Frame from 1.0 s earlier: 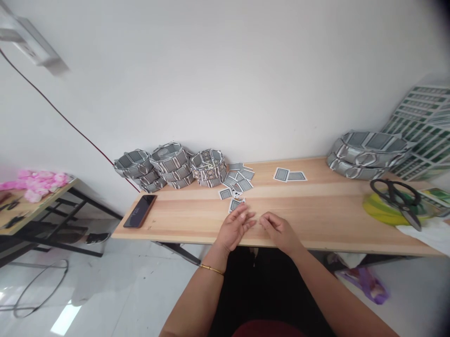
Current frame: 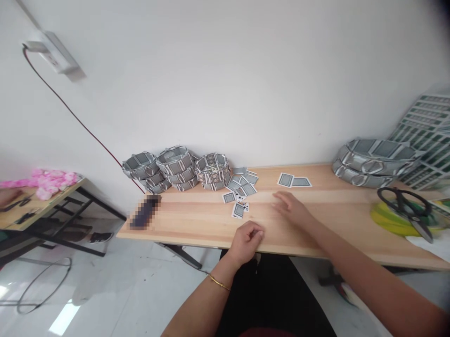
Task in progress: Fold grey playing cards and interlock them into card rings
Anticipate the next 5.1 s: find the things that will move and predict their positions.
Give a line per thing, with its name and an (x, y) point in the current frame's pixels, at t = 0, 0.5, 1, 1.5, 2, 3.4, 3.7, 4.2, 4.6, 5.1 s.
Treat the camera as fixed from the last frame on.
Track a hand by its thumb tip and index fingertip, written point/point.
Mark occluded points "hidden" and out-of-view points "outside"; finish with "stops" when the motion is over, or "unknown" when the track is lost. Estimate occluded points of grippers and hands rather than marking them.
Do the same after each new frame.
grey-backed joker card: (285, 180) (278, 185) (278, 219) (290, 242) (287, 220) (256, 223) (256, 224) (261, 225) stops
grey-backed three of spades card: (302, 182) (294, 187) (296, 219) stops
left hand: (262, 233)/(265, 236) (264, 234)/(266, 237) (265, 237)/(269, 241) (266, 236)/(269, 241) (268, 233)/(269, 233) (257, 224)/(256, 212) (257, 225)/(257, 212) (253, 215)/(263, 215) (255, 217)/(264, 218) (257, 221)/(267, 220)
right hand: (274, 204)/(273, 197) (277, 196)/(278, 189) (283, 242)/(281, 225) (297, 256)/(291, 248) (293, 222)/(290, 220) (272, 226)/(268, 214) (261, 237)/(255, 229) (264, 235)/(262, 231) (261, 240)/(262, 218) (265, 235)/(265, 234)

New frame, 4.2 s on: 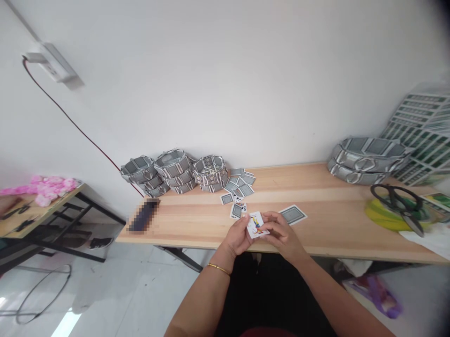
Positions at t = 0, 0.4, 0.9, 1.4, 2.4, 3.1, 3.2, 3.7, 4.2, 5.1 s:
left hand: (250, 215)/(261, 214) (252, 217)/(261, 218) (254, 221)/(264, 220) (264, 232)/(271, 224) (268, 234)/(271, 228) (266, 230)/(272, 226) (266, 230)/(273, 226) (265, 228)/(274, 226) (266, 229)/(274, 227) (268, 230)/(276, 233)
right hand: (261, 235)/(259, 231) (259, 240)/(259, 218) (262, 234)/(262, 234) (264, 226)/(272, 235) (264, 224)/(271, 233) (265, 224)/(273, 234) (265, 224)/(273, 234) (265, 224)/(275, 235) (265, 224)/(275, 231) (268, 226)/(273, 231)

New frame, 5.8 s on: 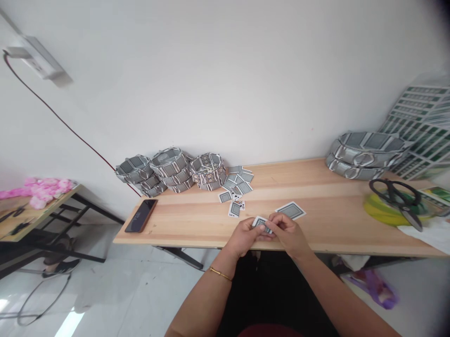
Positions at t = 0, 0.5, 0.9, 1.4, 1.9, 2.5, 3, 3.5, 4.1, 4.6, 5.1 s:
left hand: (267, 227)/(267, 225) (267, 228)/(267, 226) (268, 230)/(267, 225) (266, 228)/(265, 226) (270, 233)/(266, 226) (266, 228)/(265, 225) (260, 222)/(264, 227) (267, 229)/(268, 229) (258, 220)/(265, 227) (263, 226)/(266, 229) (268, 231)/(268, 228)

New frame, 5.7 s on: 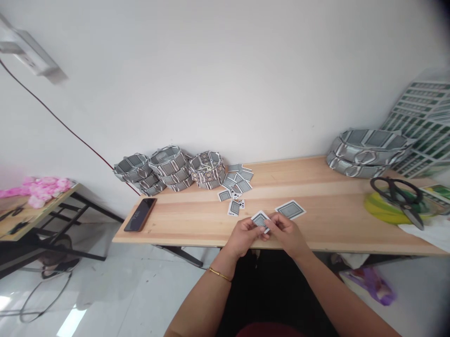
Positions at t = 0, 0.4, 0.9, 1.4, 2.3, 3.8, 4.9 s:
left hand: (266, 228)/(267, 226) (265, 227)/(267, 225) (265, 228)/(266, 225) (264, 227)/(266, 224) (264, 227)/(265, 224) (258, 221)/(257, 223) (257, 220)/(255, 222)
right hand: (266, 221)/(273, 229) (266, 221)/(272, 230) (266, 222)/(271, 230) (265, 221)/(270, 230) (265, 222)/(270, 230) (264, 223)/(269, 230) (262, 225)/(259, 223)

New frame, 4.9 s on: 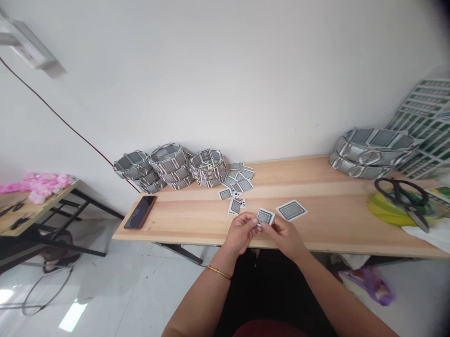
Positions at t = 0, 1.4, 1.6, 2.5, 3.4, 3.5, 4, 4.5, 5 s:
left hand: (258, 220)/(256, 222) (267, 228)/(266, 223) (264, 226)/(263, 222) (258, 221)/(254, 221) (262, 223)/(262, 222) (262, 223)/(262, 222) (262, 223)/(261, 223) (259, 221)/(256, 224) (259, 222)/(256, 224)
right hand: (263, 224)/(260, 223) (267, 221)/(269, 225) (264, 223)/(266, 227) (262, 224)/(262, 226) (267, 221)/(268, 226) stops

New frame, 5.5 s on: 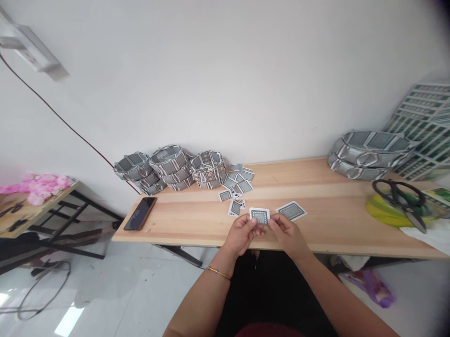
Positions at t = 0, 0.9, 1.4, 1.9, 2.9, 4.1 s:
grey-backed joker card: (259, 216) (252, 207) stops
grey-backed three of spades card: (292, 212) (292, 212) (292, 212) (292, 212) (279, 236) (260, 223)
right hand: (269, 220)/(271, 227) (267, 222)/(267, 227) (267, 222)/(267, 227) (267, 224)/(266, 221) (282, 250)/(271, 241) (273, 217)/(267, 210)

